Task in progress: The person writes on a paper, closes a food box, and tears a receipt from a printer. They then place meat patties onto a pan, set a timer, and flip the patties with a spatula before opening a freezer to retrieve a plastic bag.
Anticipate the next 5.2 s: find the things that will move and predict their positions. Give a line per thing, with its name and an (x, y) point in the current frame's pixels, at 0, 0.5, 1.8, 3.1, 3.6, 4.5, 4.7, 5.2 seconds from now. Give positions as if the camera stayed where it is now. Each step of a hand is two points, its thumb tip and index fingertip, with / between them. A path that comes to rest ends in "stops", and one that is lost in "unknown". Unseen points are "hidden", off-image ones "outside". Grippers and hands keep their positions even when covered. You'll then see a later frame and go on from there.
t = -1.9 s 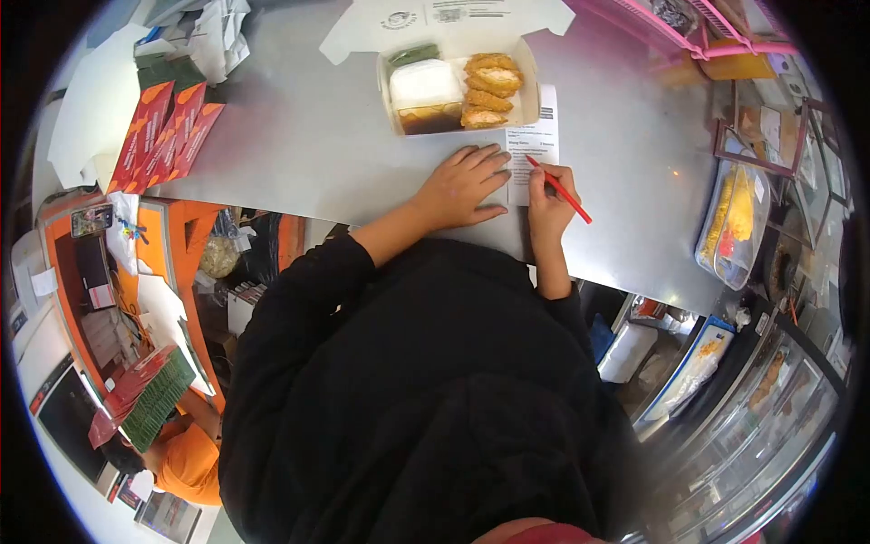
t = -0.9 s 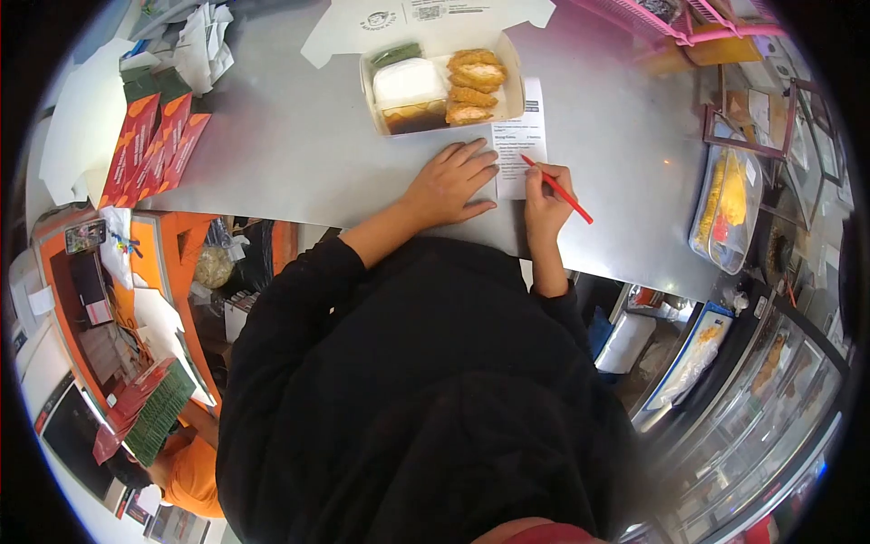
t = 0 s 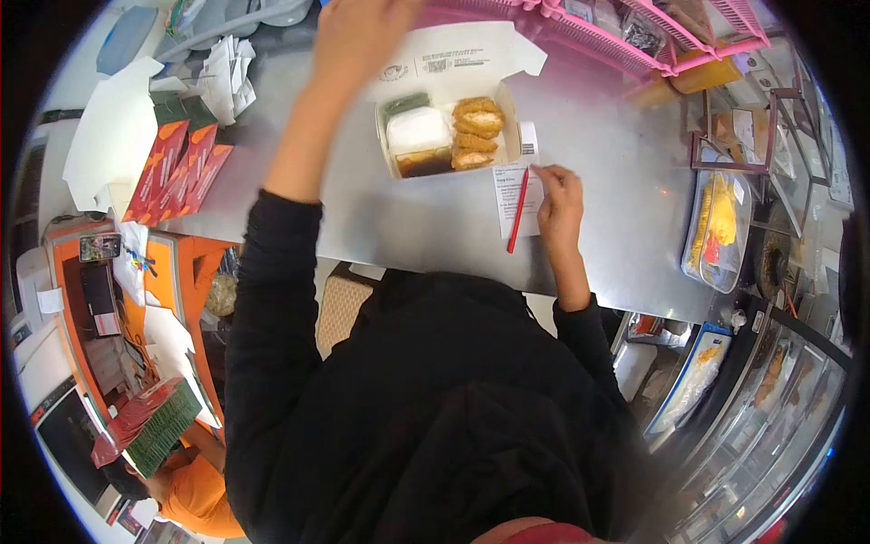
orange Mang Katsu food box: (447, 128) (445, 132) (446, 133) (366, 167) hidden hidden hidden hidden
left hand: (424, 2)/(399, 4) (413, 140)/(381, 116) (388, 125)/(386, 132) (97, 275)/(92, 275) (57, 312)/(57, 317) stops
right hand: (548, 192)/(537, 168) (512, 143)/(510, 126) unknown

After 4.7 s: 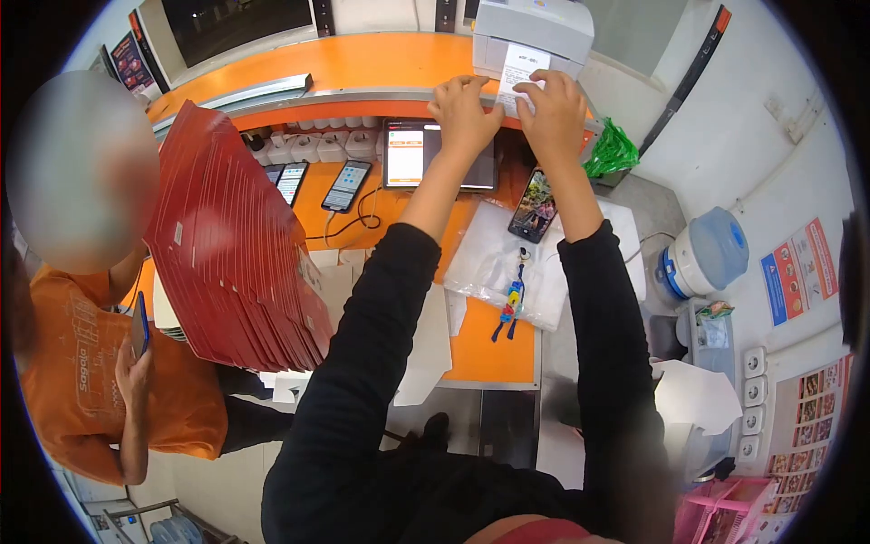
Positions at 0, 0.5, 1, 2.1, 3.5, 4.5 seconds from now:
small white printed label: (510, 101) (506, 94) (527, 344) (556, 462) (563, 472) outside
left hand: (495, 106)/(491, 88) (496, 109)/(491, 93) (520, 338)/(513, 330) (529, 495)/(529, 485) (541, 494)/(554, 477) outside
right hand: (523, 103)/(521, 95) (506, 103)/(509, 97) (545, 346)/(575, 310) (573, 473)/(576, 470) (578, 483)/(579, 483) outside

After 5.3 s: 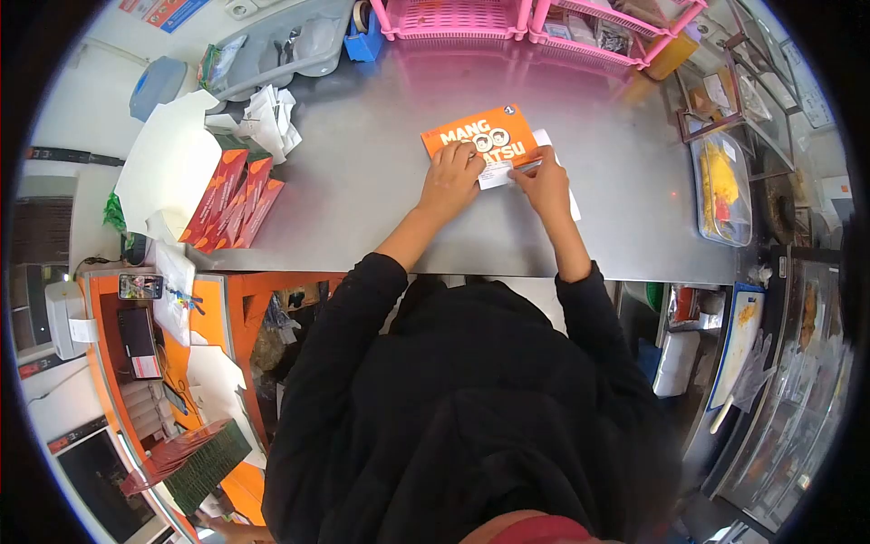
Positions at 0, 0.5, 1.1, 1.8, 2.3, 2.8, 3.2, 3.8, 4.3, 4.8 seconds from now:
orange Mang Katsu food box: (480, 143) (482, 143) (488, 143) (536, 147) hidden hidden hidden hidden hidden hidden
left hand: (475, 180)/(479, 164) (478, 181)/(479, 166) (499, 171)/(492, 125) (563, 170)/(565, 120) (611, 412)/(624, 409) (605, 503)/(609, 502) outside outside outside outside
right hand: (517, 170)/(526, 165) (505, 179)/(509, 191) (542, 209)/(547, 189) (589, 304)/(626, 291) (537, 460)/(533, 463) (522, 513)/(517, 511) (460, 517)/(458, 509) outside outside outside

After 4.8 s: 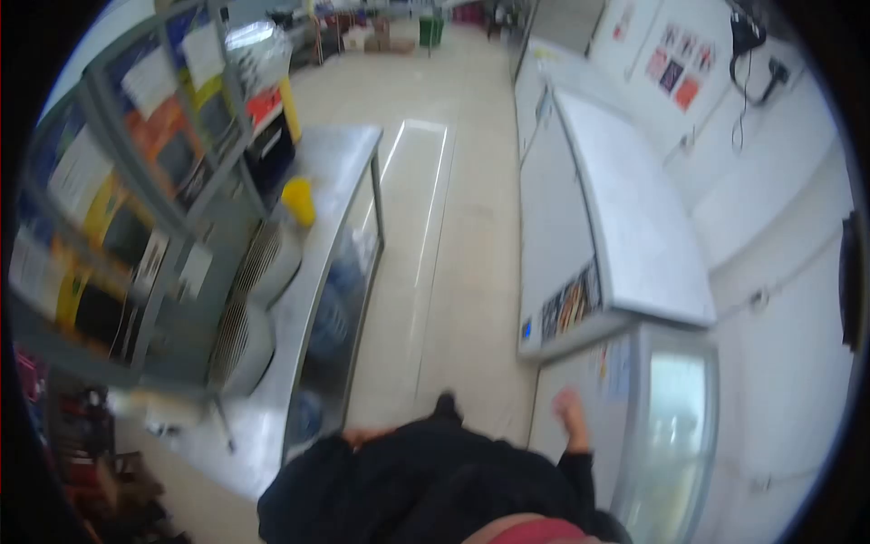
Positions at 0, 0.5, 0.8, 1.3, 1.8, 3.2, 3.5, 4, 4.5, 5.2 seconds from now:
left hand: (388, 435)/(383, 428) (426, 235)/(419, 235) (424, 146)/(420, 151) (370, 76)/(367, 79) (296, 83)/(291, 86) (186, 89)/(184, 89) (184, 86)/(182, 86) (181, 83)/(180, 84) (179, 85)/(179, 85) (187, 81)/(186, 82)
right hand: (564, 395)/(561, 391) (536, 275)/(534, 277) (462, 127)/(461, 127) (437, 117)/(442, 120) (324, 76)/(326, 75) (181, 86)/(183, 85) (188, 81)/(188, 82) stops

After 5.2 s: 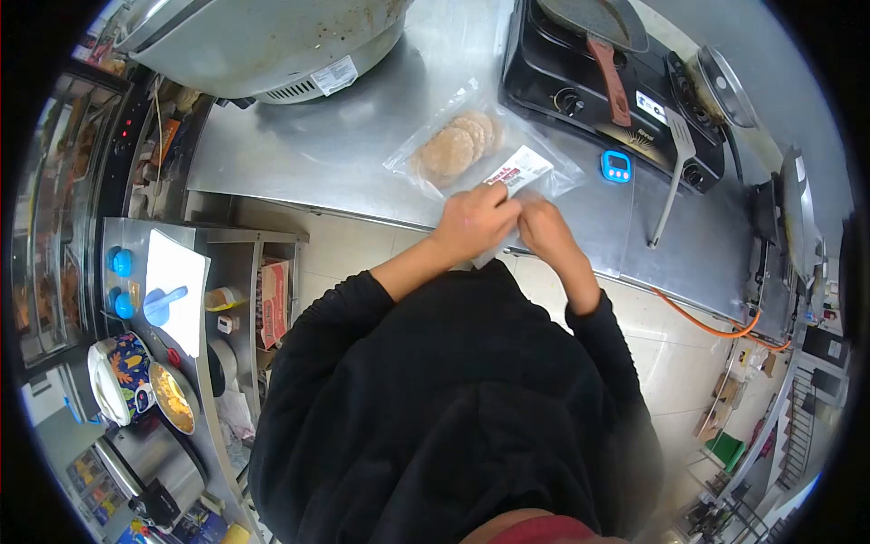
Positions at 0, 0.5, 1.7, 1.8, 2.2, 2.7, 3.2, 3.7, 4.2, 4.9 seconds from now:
round meat patty: hidden hidden (667, 51) (630, 14) (562, 6) stops
round meat patty: hidden hidden (672, 57) (636, 18) (603, 15) (616, 30) stops
left hand: (514, 214)/(506, 213) (458, 201)/(430, 140) (452, 200)/(419, 140) (455, 198)/(419, 140) (465, 191)/(420, 139) (463, 193)/(424, 143) (416, 163)/(375, 142) (423, 163)/(382, 144) (421, 162)/(380, 144) (537, 235)/(534, 184)
right hand: (518, 217)/(512, 209) (470, 172)/(472, 157) (692, 66)/(697, 80) (653, 22)/(663, 36) (616, 7)/(627, 17) (643, 191)/(642, 183) (617, 193)/(637, 179) (615, 192)/(638, 177) (620, 163)/(654, 160) (661, 215)/(673, 211)

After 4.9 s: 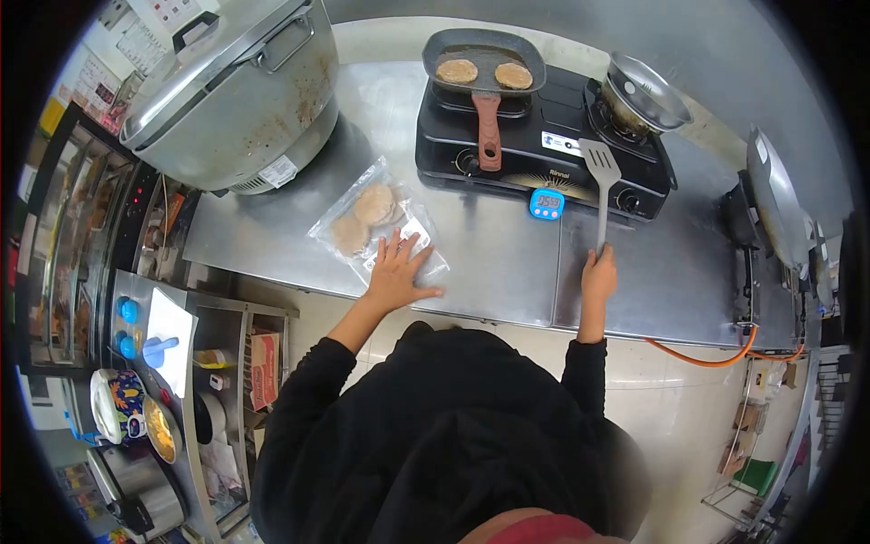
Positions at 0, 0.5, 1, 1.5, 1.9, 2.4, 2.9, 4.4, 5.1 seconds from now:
clear plastic bag of patties: (378, 228) (372, 223) (372, 223) (372, 223) (372, 223) (372, 223) (372, 223) (278, 529) outside
round meat patty: (513, 76) (513, 76) (505, 79) (498, 58) (485, 54) (482, 56) (488, 62) hidden hidden
grey slotted spatula: (602, 201) (563, 111) (560, 103) (534, 76) (486, 73) (531, 70) (594, 149) hidden hidden
square grill pan with brown handle: (484, 64) (480, 63) (464, 61) (458, 55) (454, 53) (453, 57) (464, 66) hidden hidden
left hand: (439, 294)/(430, 247) (481, 120)/(496, 133) (431, 156)/(458, 173) (469, 132)/(486, 137) (469, 132)/(484, 139) (468, 133)/(484, 139) (368, 188)/(378, 182) outside outside
right hand: (591, 253)/(606, 246) (582, 154)/(580, 127) (576, 142)/(571, 113) (547, 99)/(542, 80) (499, 92)/(491, 76) (543, 93)/(534, 75) (595, 208)/(602, 181) (279, 541)/outside outside

